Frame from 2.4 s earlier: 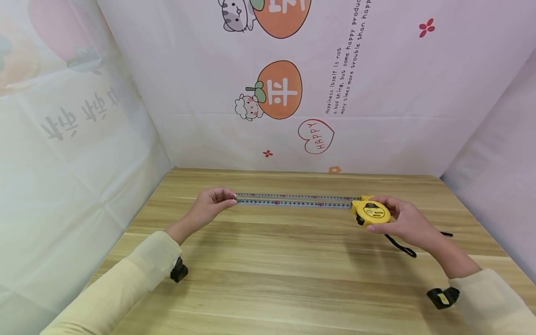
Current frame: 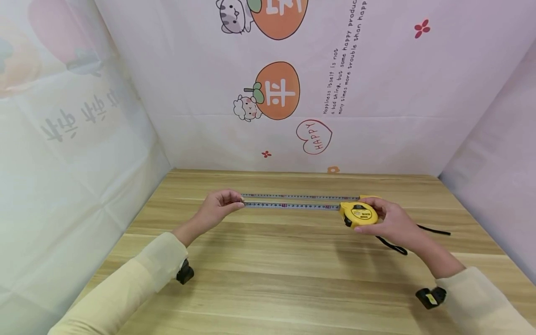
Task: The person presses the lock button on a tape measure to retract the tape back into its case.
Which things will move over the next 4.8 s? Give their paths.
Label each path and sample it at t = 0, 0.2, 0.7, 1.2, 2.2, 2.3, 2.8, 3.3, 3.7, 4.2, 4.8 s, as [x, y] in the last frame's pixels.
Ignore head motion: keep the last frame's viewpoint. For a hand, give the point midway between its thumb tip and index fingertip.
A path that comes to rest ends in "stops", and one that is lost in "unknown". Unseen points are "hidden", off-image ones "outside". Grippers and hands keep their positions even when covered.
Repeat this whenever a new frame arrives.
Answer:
yellow tape measure: [360, 215] [358, 215] [355, 215] [353, 216] [347, 216] [347, 216] [344, 215] [341, 215] [340, 215] stops
left hand: [248, 204] [249, 204] [251, 204] [251, 205] [255, 206] [255, 206] [256, 206] [259, 206] [261, 206] [263, 206] [265, 206]
right hand: [362, 214] [360, 215] [357, 215] [355, 215] [350, 216] [349, 216] [346, 215] [343, 216] stops

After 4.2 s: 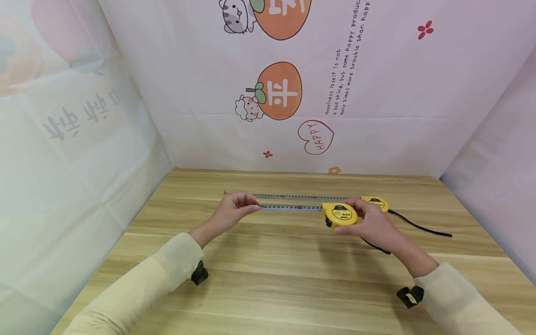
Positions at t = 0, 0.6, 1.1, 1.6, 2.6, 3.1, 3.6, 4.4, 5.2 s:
yellow tape measure: [340, 216] [338, 216] [336, 215] [334, 215] [331, 217] [328, 216] [327, 217] [324, 218] [319, 218]
left hand: [264, 206] [267, 206] [267, 206] [268, 207] [270, 208] [271, 208] [273, 209] [275, 210] [279, 210]
right hand: [342, 216] [340, 216] [339, 216] [336, 215] [333, 216] [330, 218] [328, 218] [326, 219] [321, 220]

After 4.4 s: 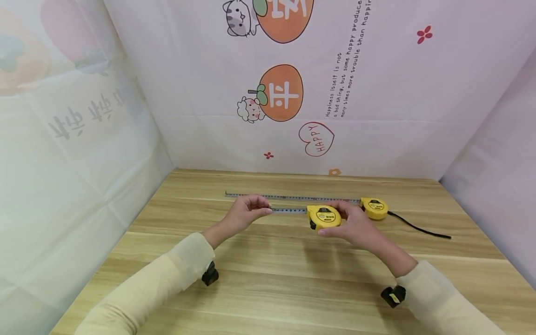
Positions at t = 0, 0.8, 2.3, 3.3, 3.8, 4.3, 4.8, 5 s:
yellow tape measure: [324, 218] [320, 218] [316, 220] [311, 219] [310, 220] stops
left hand: [276, 210] [280, 210] [285, 212] [288, 212] [289, 213] [290, 214] stops
right hand: [326, 219] [322, 220] [318, 221] [314, 220] [312, 220] [311, 222] stops

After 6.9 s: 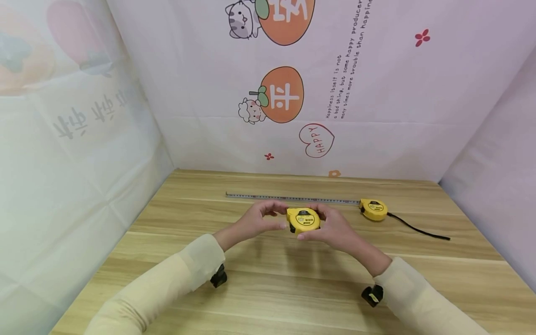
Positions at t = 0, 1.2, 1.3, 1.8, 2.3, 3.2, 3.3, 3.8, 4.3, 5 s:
yellow tape measure: [303, 221] [298, 227] [298, 227] [296, 229] [295, 233] [292, 239] stops
left hand: [294, 217] [294, 226] [294, 226] [292, 230] [292, 233] [289, 239] stops
right hand: [305, 224] [300, 229] [300, 229] [298, 232] [297, 234] [294, 242] stops

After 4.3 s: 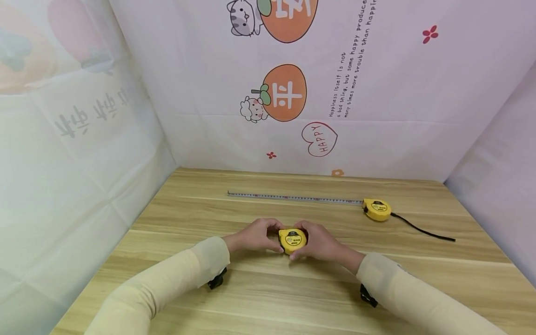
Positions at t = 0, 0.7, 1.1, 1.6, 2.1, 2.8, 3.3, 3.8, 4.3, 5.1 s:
left hand: [290, 242] [291, 240] [291, 240] [291, 237] [281, 221] [245, 192] [234, 187] [233, 189] [235, 193] [236, 193]
right hand: [295, 244] [295, 243] [296, 242] [299, 238] [310, 225] [346, 205] [367, 199] [370, 200] [371, 206] [371, 207]

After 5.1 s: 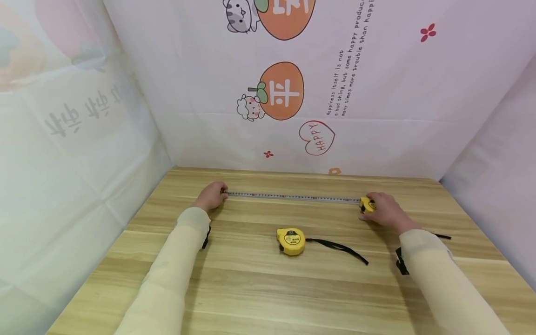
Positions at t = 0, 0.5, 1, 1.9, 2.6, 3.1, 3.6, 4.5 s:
yellow tape measure: [373, 207] [373, 206] [372, 206] [375, 199] [377, 196] [378, 192] [382, 191] [387, 189]
left hand: [233, 192] [232, 193] [231, 193] [229, 188] [227, 186] [223, 181] [223, 178] [222, 173]
right hand: [368, 205] [367, 205] [368, 205] [372, 202] [377, 195] [378, 191] [383, 189] [384, 189]

